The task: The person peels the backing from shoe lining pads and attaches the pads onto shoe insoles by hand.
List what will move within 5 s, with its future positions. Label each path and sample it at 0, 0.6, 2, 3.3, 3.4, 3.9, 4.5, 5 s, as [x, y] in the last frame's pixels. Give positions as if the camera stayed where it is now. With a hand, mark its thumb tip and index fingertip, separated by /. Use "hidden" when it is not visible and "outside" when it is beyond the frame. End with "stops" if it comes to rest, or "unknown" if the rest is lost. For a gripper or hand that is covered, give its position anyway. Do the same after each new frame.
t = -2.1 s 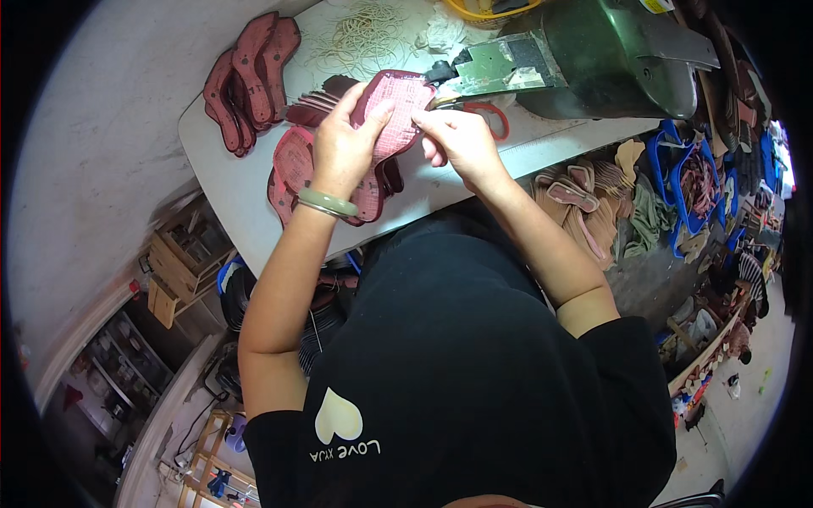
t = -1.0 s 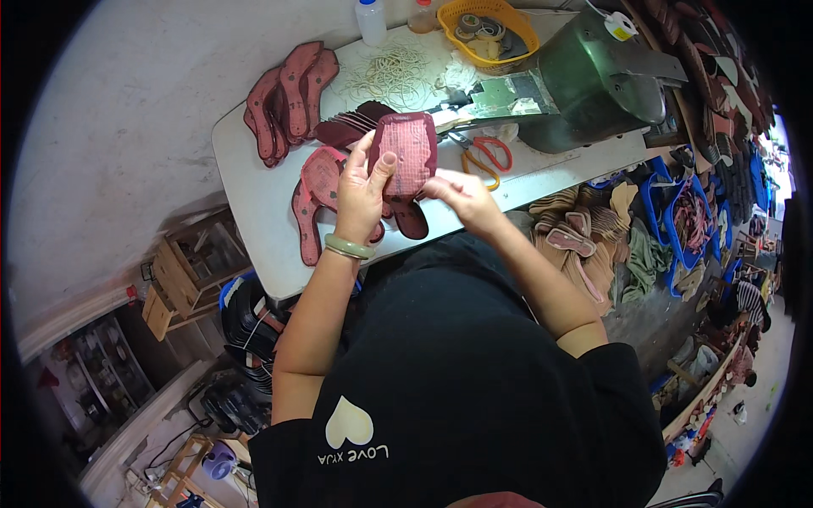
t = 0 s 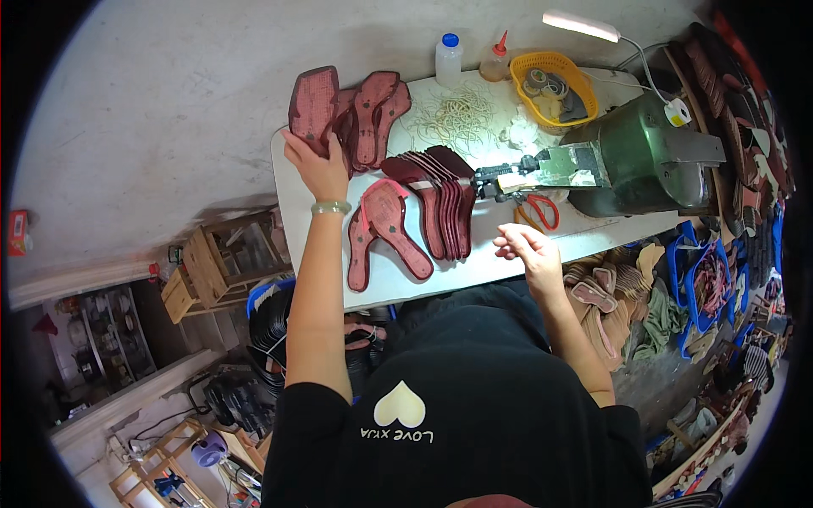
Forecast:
maroon insole with pink underside: [393, 229] [393, 229] [392, 219] [477, 233] [475, 234] [481, 230] [467, 233] [460, 236]
left hand: [333, 134]/[285, 129] [294, 203]/[314, 186] outside [418, 223]/[446, 214] [412, 213]/[460, 219] [459, 226]/[470, 227] [460, 246]/[467, 225] [456, 238]/[463, 222]
right hand: [512, 233]/[501, 228] [482, 220]/[474, 212] [402, 249]/[411, 203] [473, 267]/[456, 251] [472, 272]/[455, 259] [471, 274]/[472, 283] [514, 215]/[497, 205] [490, 237]/[490, 215]

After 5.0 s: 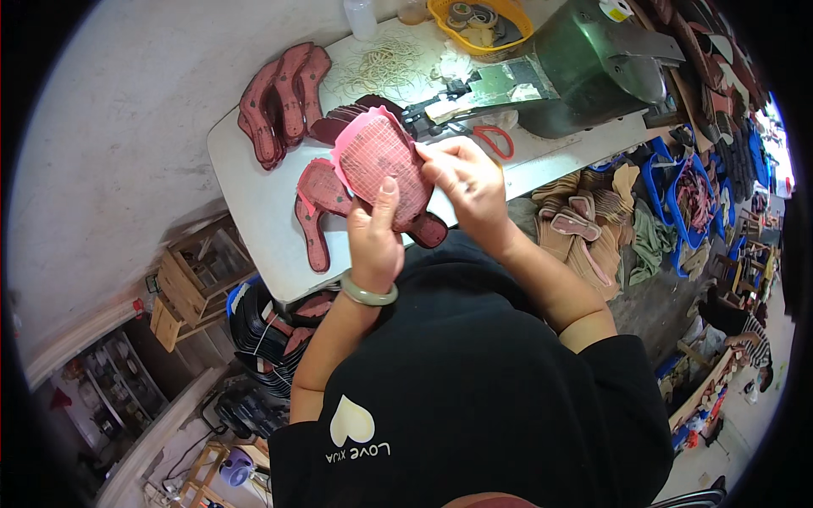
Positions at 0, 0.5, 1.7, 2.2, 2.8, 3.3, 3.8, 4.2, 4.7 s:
maroon insole with pink underside: [387, 175] [433, 159] [433, 114] [428, 107] [410, 99] [408, 99] [406, 109] [421, 138] [434, 134]
left hand: [387, 180]/[395, 163] [380, 189]/[391, 171] [442, 121]/[445, 88] [433, 112]/[437, 93] [413, 104]/[418, 96] [411, 105]/[408, 95] [406, 113]/[389, 100] [417, 125]/[401, 110] [428, 117]/[402, 102]
right hand: [426, 171]/[422, 148] [436, 163]/[437, 132] [459, 152]/[446, 166] [450, 139]/[440, 152] [440, 119]/[433, 136] [431, 135]/[426, 151] [427, 126]/[423, 146] [443, 132]/[439, 145] [446, 168]/[441, 163]

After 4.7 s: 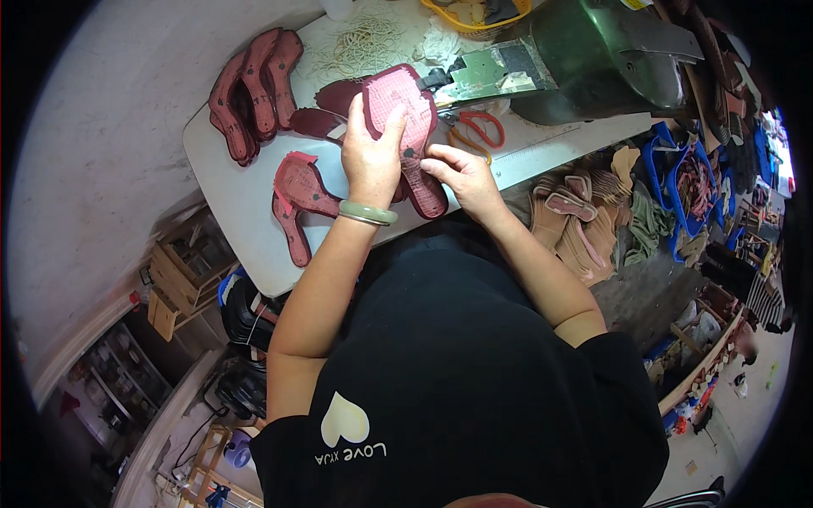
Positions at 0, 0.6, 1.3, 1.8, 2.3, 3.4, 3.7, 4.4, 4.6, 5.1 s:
maroon insole with pink underside: [406, 137] [394, 128] [420, 154] [361, 141] [217, 99] [225, 104] stops
maroon insole with pink underside: [311, 192] [311, 192] [311, 192] [311, 192] [311, 192] [309, 183] [339, 182] [379, 162] [397, 188] [404, 129]
left hand: [404, 111]/[375, 93] [379, 155]/[360, 125] [404, 187]/[379, 144] [371, 202]/[334, 171] [232, 121]/[202, 128] [280, 199]/[302, 184] [297, 186]/[344, 187] [355, 172]/[384, 169] [394, 173]/[394, 183] [416, 126]/[414, 78]
right hand: [425, 165]/[421, 157] [404, 183]/[407, 167] [437, 177]/[436, 182] [414, 195]/[393, 196] [400, 204]/[390, 205] [327, 215]/[316, 199] [357, 228]/[344, 201] [428, 181]/[414, 161] [453, 166]/[441, 173] [434, 156]/[420, 170]

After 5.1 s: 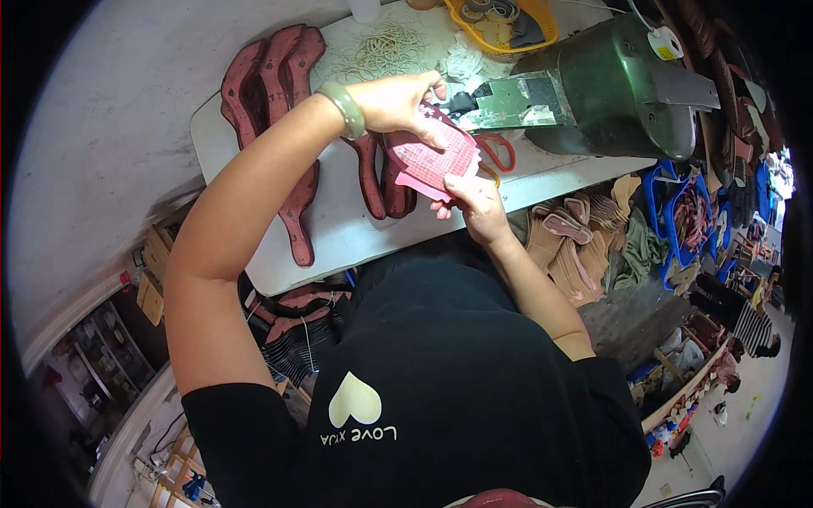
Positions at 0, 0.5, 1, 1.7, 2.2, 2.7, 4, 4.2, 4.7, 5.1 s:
maroon insole with pink underside: [423, 150] [413, 140] [398, 131] [391, 137] [422, 159] [422, 142] [250, 98] [243, 92] stops
maroon insole with pink underside: [297, 213] [297, 213] [297, 213] [297, 213] [297, 213] [297, 213] [297, 213] [296, 200] [267, 191] [289, 201]
maroon insole with pink underside: hidden hidden hidden hidden hidden hidden [334, 159] [334, 159] [334, 159] [371, 158]
left hand: [436, 148]/[438, 98] [425, 127]/[424, 99] [416, 122]/[412, 111] [406, 122]/[390, 102] [426, 133]/[403, 122] [417, 114]/[384, 113] [271, 141]/[234, 132] [309, 216]/[281, 212] [291, 203]/[259, 205] [361, 165]/[349, 151]
right hand: [450, 180]/[433, 192] [446, 147]/[430, 160] [444, 132]/[434, 152] [432, 138]/[430, 157] [430, 183]/[427, 188] [440, 168]/[433, 165] [396, 191]/[387, 185] [387, 200]/[378, 196] [383, 217]/[375, 214] [388, 210]/[383, 208]

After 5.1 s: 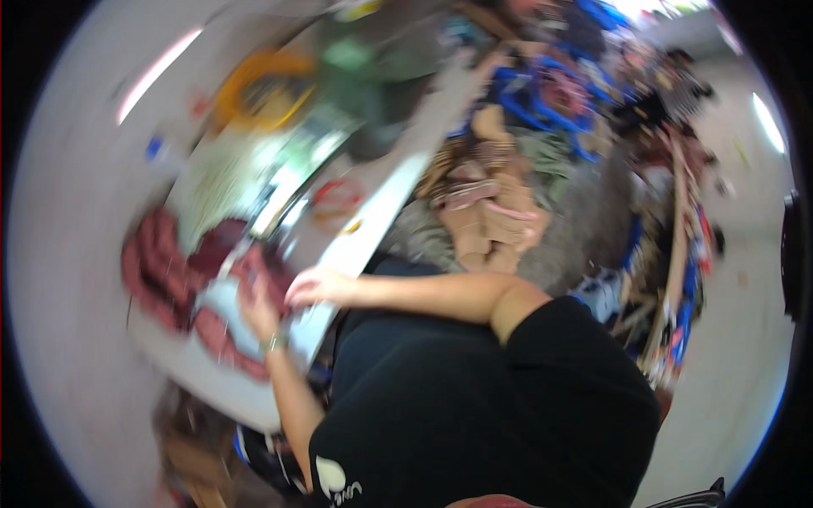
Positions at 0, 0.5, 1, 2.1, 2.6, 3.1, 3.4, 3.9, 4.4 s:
maroon insole with pink underside: [254, 273] [255, 285] [243, 290] [240, 283] [230, 313] [264, 305] [254, 253] [254, 235] [241, 239]
left hand: [259, 282]/[245, 279] [262, 331]/[249, 309] [209, 313]/[215, 284] [250, 294]/[248, 261] [258, 304]/[259, 287] [273, 289]/[282, 277] [271, 242]/[252, 211] [275, 224]/[259, 195] [250, 222]/[251, 206]
right hand: [293, 302]/[290, 302] [252, 306]/[261, 307] [265, 332]/[268, 306] [299, 265]/[289, 239] [267, 261]/[256, 253] [305, 235]/[297, 242] [303, 249]/[314, 264] [305, 230]/[307, 246] [282, 222]/[286, 238]

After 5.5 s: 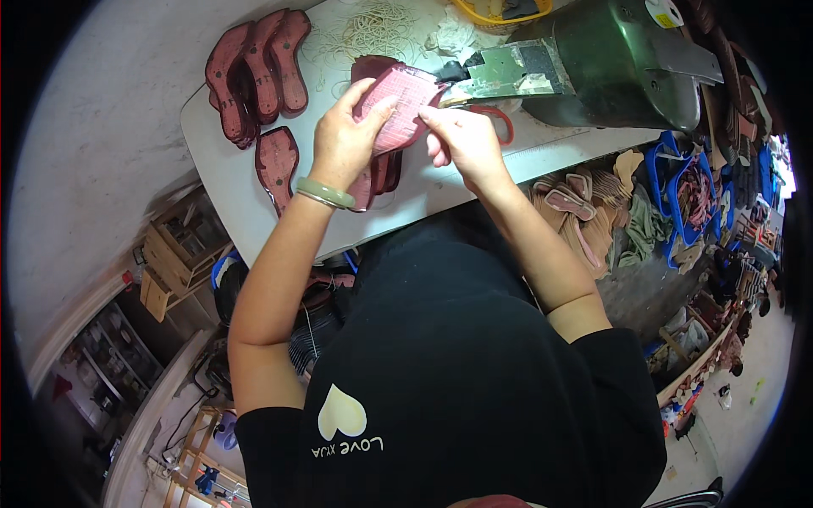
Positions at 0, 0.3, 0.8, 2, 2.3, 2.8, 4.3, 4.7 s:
maroon insole with pink underside: [387, 124] [410, 135] [397, 126] [228, 85] stops
maroon insole with pink underside: hidden hidden hidden [353, 159] [348, 164] [335, 171] [422, 119] [404, 107]
maroon insole with pink underside: hidden hidden hidden [349, 161] [335, 171] hidden [355, 152] [355, 152]
left hand: [395, 105]/[379, 86] [410, 112]/[385, 92] [376, 99]/[358, 83] [362, 213]/[354, 190] [350, 220]/[351, 203] [356, 227]/[361, 201] [426, 106]/[431, 70] [410, 91]/[422, 72]
right hand: [423, 116]/[421, 135] [429, 157]/[421, 155] [412, 168]/[408, 153] [349, 199]/[353, 174] [352, 195]/[350, 184] [357, 177]/[349, 169] [446, 150]/[428, 169] [434, 128]/[416, 143]

